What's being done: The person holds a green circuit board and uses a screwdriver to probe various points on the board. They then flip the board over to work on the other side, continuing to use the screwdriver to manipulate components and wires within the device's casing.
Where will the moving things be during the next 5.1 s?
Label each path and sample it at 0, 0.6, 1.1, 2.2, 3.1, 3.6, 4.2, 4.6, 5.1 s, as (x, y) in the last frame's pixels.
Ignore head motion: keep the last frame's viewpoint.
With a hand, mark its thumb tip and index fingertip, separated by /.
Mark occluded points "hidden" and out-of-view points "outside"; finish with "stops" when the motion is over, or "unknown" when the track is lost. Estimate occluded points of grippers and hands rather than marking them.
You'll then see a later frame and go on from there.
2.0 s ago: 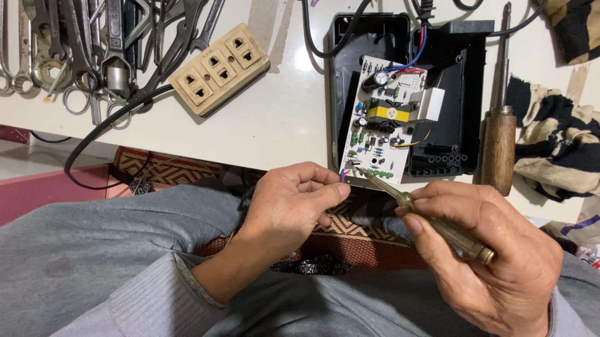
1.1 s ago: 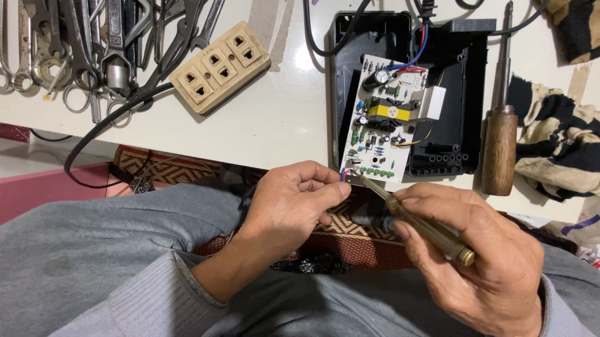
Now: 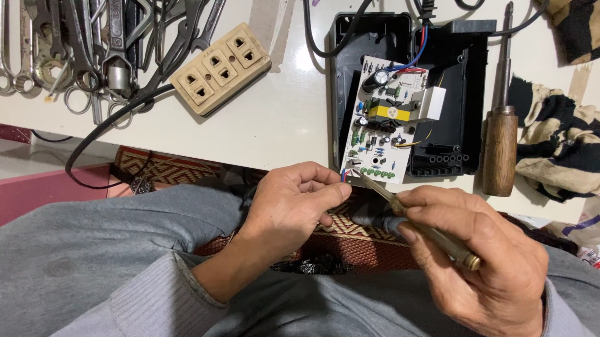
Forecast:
translucent yellowish tester screwdriver: (418, 220) (421, 221) (427, 231) (375, 235) (415, 236) (420, 233) (420, 231) stops
left hand: (348, 187)/(344, 190) (345, 186)/(344, 193) (344, 195)/(347, 195) (343, 201)/(347, 203) (348, 196)/(350, 204) (352, 185)/(349, 201) (358, 188)/(355, 203) (361, 186)/(353, 199) (362, 188)/(353, 198)
right hand: (400, 228)/(414, 213) (404, 227)/(418, 219) (407, 233)/(423, 224) (373, 269)/(380, 257) (398, 233)/(415, 227) (404, 232)/(419, 226) (404, 232)/(418, 223) (406, 231)/(423, 223) (408, 229)/(424, 222)

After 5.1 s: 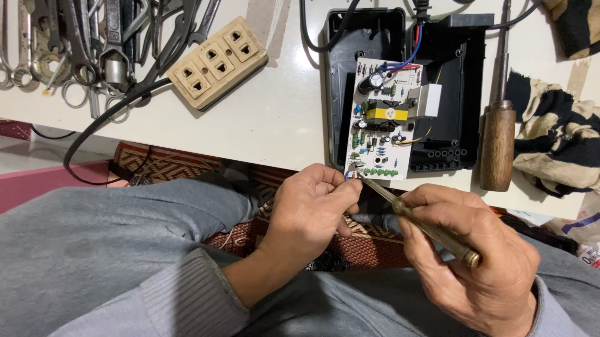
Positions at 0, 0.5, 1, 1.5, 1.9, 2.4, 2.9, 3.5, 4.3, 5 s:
translucent yellowish tester screwdriver: (418, 219) (422, 218) (433, 228) (424, 222) (414, 225) (444, 227) (469, 222) (475, 212) (444, 217) (450, 211)
white circuit board with red and blue wires: (384, 121) (384, 120) (384, 117) (388, 116) (387, 115) (389, 111) (404, 92) (418, 87) stops
left hand: (358, 181)/(350, 191) (357, 188)/(347, 187) (355, 182)/(345, 185) (360, 182)/(349, 183) (358, 179)/(348, 182) (357, 174)/(349, 179) (364, 143)/(355, 154) (380, 150)/(370, 157) (377, 152)/(364, 156) (375, 152)/(364, 156)
right hand: (402, 219)/(418, 212) (404, 220)/(422, 212) (414, 226)/(439, 220) (403, 223)/(430, 217) (394, 234)/(422, 224) (425, 232)/(465, 227) (442, 222)/(491, 220) (448, 209)/(496, 200) (415, 226)/(458, 221) (424, 221)/(460, 213)

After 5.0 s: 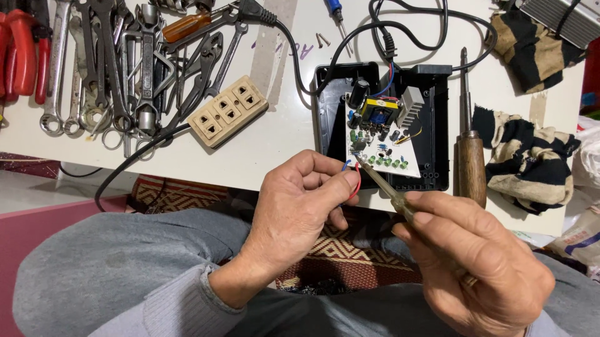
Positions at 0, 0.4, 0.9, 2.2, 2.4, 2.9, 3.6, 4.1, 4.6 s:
translucent yellowish tester screwdriver: (412, 219) (419, 216) (422, 216) (438, 206) (439, 207) (443, 214) (433, 214) (443, 216) (449, 213)
left hand: (355, 175)/(347, 179) (357, 177)/(350, 182) (357, 178)/(349, 182) (360, 183)/(352, 188) (360, 183)/(352, 188) (361, 183)/(351, 189) (360, 185)/(352, 190) (359, 189)/(350, 195) (358, 188)/(349, 196)
right hand: (395, 228)/(419, 219) (398, 226)/(432, 214) (402, 224)/(435, 211) (421, 209)/(453, 201) (421, 209)/(454, 201) (428, 218)/(464, 208) (416, 217)/(450, 210) (429, 215)/(462, 208) (434, 213)/(469, 208)

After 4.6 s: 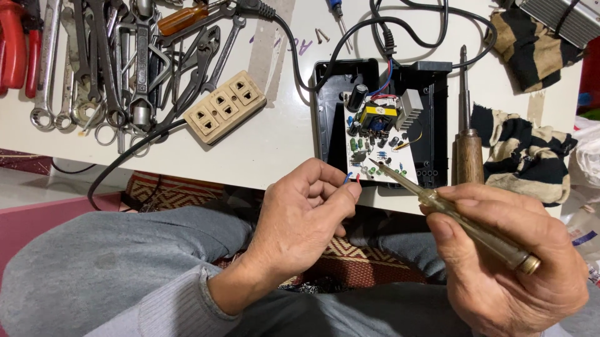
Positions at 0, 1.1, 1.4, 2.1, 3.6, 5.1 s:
translucent yellowish tester screwdriver: (450, 213) (443, 209) (444, 204) (446, 190) (452, 196) (431, 199)
white circuit board with red and blue wires: (379, 130) (382, 128) (383, 128) (382, 128) (381, 132) (373, 144)
left hand: (358, 187)/(348, 194) (358, 185)/(352, 194) (361, 185)/(353, 193) (360, 188)/(355, 194) (360, 194)/(353, 199) (350, 204)/(344, 212)
right hand: (434, 212)/(471, 208) (422, 212)/(454, 203) (424, 208)/(458, 199) (431, 193)/(465, 183) (437, 197)/(470, 187) (423, 201)/(439, 190)

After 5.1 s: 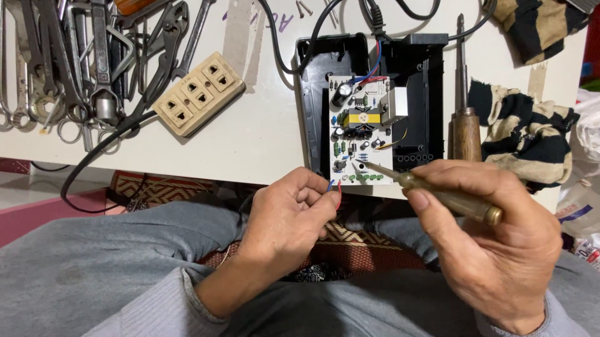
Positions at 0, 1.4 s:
translucent yellowish tester screwdriver: (424, 188) (406, 212)
left hand: (339, 195)/(333, 203) (337, 182)/(328, 203)
right hand: (416, 190)/(433, 178) (397, 216)/(405, 207)

